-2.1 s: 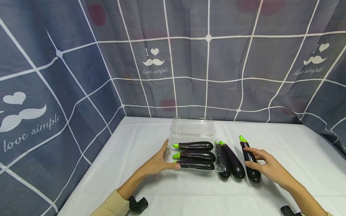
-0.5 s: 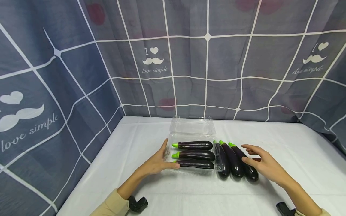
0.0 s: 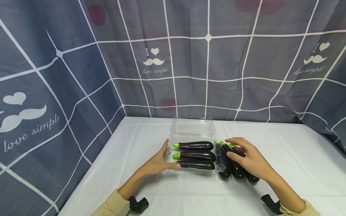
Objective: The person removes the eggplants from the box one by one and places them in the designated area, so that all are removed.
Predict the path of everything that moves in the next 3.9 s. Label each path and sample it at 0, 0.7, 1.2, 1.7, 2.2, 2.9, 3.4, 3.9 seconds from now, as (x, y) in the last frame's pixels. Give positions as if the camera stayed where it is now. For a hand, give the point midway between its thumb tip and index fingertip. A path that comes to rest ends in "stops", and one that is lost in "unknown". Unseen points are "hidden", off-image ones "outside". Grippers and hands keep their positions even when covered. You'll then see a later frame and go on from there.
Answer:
dark purple eggplant with green stem: (196, 164) (196, 164) (196, 164) (192, 164) (191, 164) (188, 159) (190, 152) (194, 148)
right hand: (226, 148) (194, 151) (186, 159) (188, 163) (187, 165) (186, 158) (188, 150) (192, 146)

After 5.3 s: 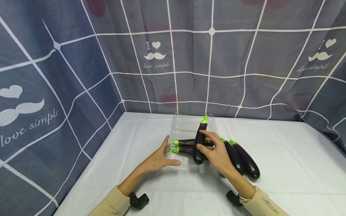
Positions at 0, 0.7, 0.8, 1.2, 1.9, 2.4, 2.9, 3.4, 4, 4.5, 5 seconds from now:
dark purple eggplant with green stem: (201, 140) (226, 143) (232, 146) (247, 151) (265, 158) (264, 160) (259, 160) stops
right hand: (197, 139) (222, 141) (227, 143) (242, 147) (259, 155) (258, 158) (258, 158) (258, 159) (259, 157) (261, 151) (242, 147)

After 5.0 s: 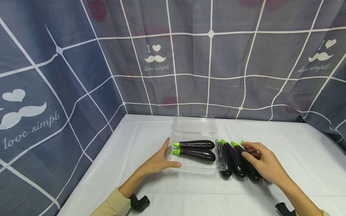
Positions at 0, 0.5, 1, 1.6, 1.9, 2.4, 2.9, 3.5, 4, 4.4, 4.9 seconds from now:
dark purple eggplant with green stem: (195, 154) (195, 154) (195, 154) (194, 152) (194, 152) (193, 154) (193, 156) (193, 155) (195, 147) (198, 143) (199, 143)
right hand: (243, 149) (216, 151) (202, 151) (193, 149) (192, 151) (192, 154) (192, 157) (191, 157) (192, 148) (194, 148) (195, 146)

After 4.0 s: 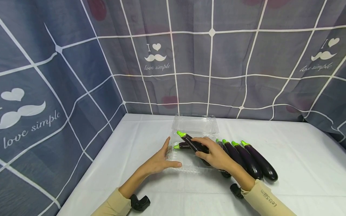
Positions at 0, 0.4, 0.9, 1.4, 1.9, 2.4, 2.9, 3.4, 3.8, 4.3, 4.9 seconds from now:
dark purple eggplant with green stem: (196, 147) (198, 143) (199, 143) (199, 141) (199, 140) (200, 138) (216, 139) (237, 143) (261, 144) (276, 149) (276, 158)
right hand: (192, 148) (194, 147) (196, 146) (195, 145) (196, 143) (197, 141) (214, 141) (234, 144) (259, 144) (275, 147) (273, 155)

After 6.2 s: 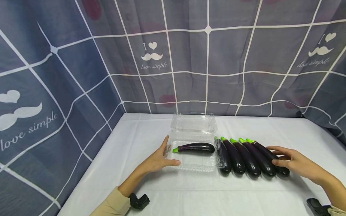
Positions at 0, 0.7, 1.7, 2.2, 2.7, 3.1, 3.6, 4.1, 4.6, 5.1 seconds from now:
right hand: (270, 155) (270, 156) (268, 146) (247, 141) (220, 142) (204, 143) (188, 144) (190, 149) stops

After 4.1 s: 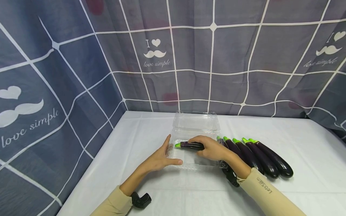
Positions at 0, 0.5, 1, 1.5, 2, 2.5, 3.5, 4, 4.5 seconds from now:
dark purple eggplant with green stem: (196, 146) (195, 146) (196, 146) (195, 144) (199, 138) (199, 136) (221, 135) (248, 143) (278, 147)
right hand: (192, 149) (195, 149) (194, 148) (193, 145) (193, 138) (195, 136) (217, 134) (244, 142) (274, 143)

